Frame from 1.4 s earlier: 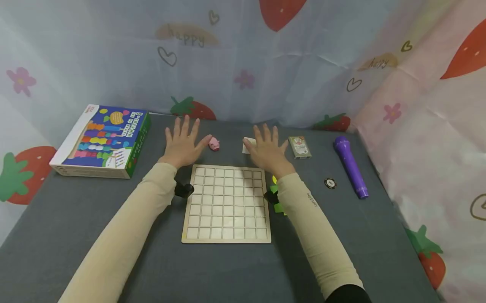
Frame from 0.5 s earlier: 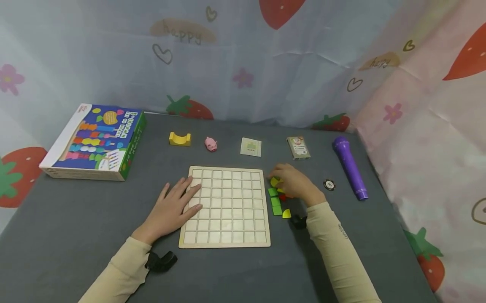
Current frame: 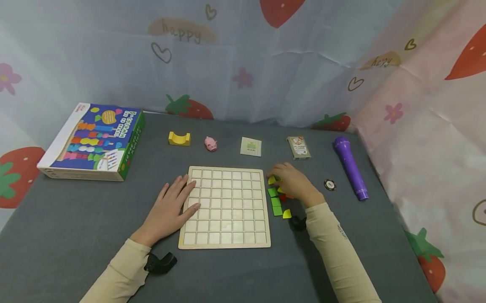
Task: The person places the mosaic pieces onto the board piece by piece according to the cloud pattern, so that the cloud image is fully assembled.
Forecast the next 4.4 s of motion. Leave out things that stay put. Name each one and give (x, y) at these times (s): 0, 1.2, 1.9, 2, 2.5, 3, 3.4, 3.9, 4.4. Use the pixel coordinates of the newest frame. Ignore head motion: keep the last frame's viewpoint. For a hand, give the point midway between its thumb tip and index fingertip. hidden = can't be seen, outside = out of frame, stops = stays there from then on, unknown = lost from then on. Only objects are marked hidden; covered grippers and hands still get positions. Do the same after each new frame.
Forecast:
yellow quarter-circle tile: (272, 180) (233, 176) (216, 183) stops
right hand: (265, 180) (233, 176) (215, 182) (215, 182) (216, 183) (225, 182) (261, 183) (276, 181) (277, 180)

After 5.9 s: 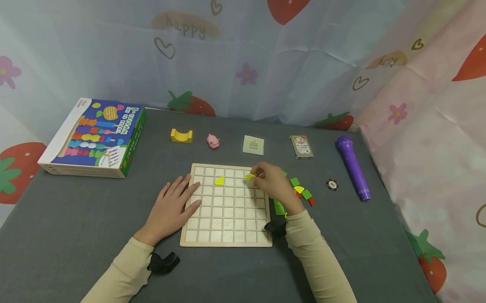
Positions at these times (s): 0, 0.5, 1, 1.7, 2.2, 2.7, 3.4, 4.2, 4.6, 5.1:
yellow quarter-circle tile: (250, 177) (243, 180) stops
orange square tile: (292, 193) (292, 193) (292, 193) (292, 193) (292, 193) (292, 193) (292, 193) (292, 193) (289, 186) (245, 183)
right hand: (249, 175) (241, 178) (238, 181) (236, 182) (269, 184) (294, 208) (299, 199) (287, 192) (282, 186) (244, 183)

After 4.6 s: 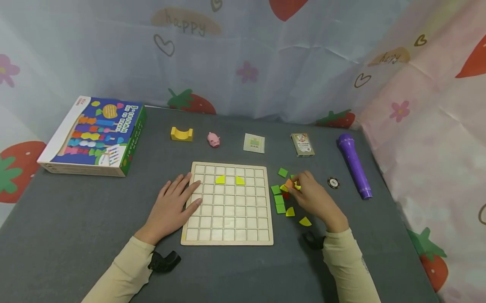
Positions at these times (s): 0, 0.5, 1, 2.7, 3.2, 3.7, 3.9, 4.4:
orange square tile: (289, 184) (246, 181) (232, 180) stops
yellow quarter-circle tile: (284, 188) (284, 188) (284, 188) (285, 188) (285, 187) (260, 184) (253, 188) (251, 191)
right hand: (283, 184) (245, 182) (230, 180) (279, 182) (278, 184) (259, 182) (252, 185) (249, 188)

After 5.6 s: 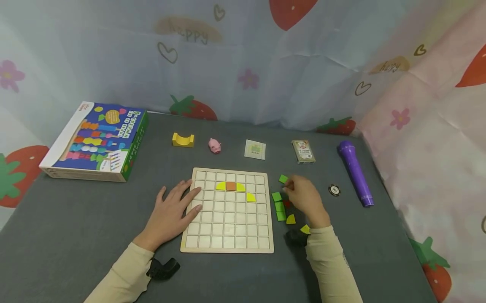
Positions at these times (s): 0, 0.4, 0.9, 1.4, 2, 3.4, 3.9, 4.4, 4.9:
yellow quarter-circle tile: (299, 192) (296, 192) (287, 192) (286, 191) (262, 201) (250, 205) stops
right hand: (277, 187) (292, 193) (282, 191) (280, 189) (258, 199) (246, 205) (246, 205) (248, 204) (285, 193)

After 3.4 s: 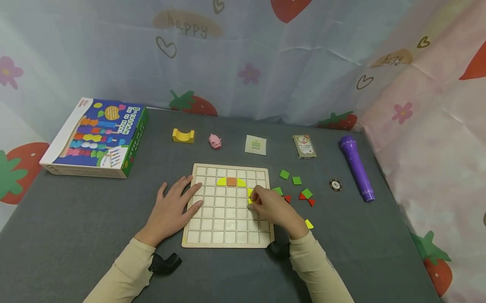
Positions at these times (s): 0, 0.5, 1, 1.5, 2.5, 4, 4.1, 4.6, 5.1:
yellow quarter-circle tile: (292, 215) (292, 215) (292, 215) (292, 215) (291, 212) (210, 195) stops
right hand: (247, 201) (247, 201) (249, 200) (286, 189) (284, 209) (209, 191) (210, 189) (210, 189) (225, 184)

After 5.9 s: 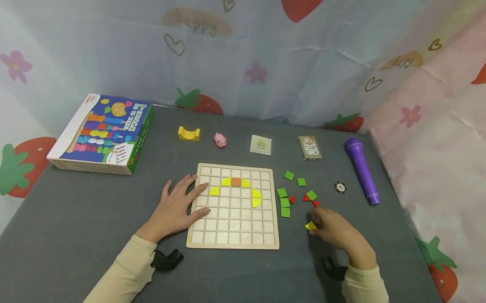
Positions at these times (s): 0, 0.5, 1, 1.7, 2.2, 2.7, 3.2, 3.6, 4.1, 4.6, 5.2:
yellow quarter-circle tile: (311, 226) (306, 225) (289, 213) (221, 201) (215, 199) stops
right hand: (301, 217) (298, 220) (283, 210) (221, 198) (215, 195) (214, 196) (217, 192) (261, 166) (288, 175) (282, 177) (278, 180)

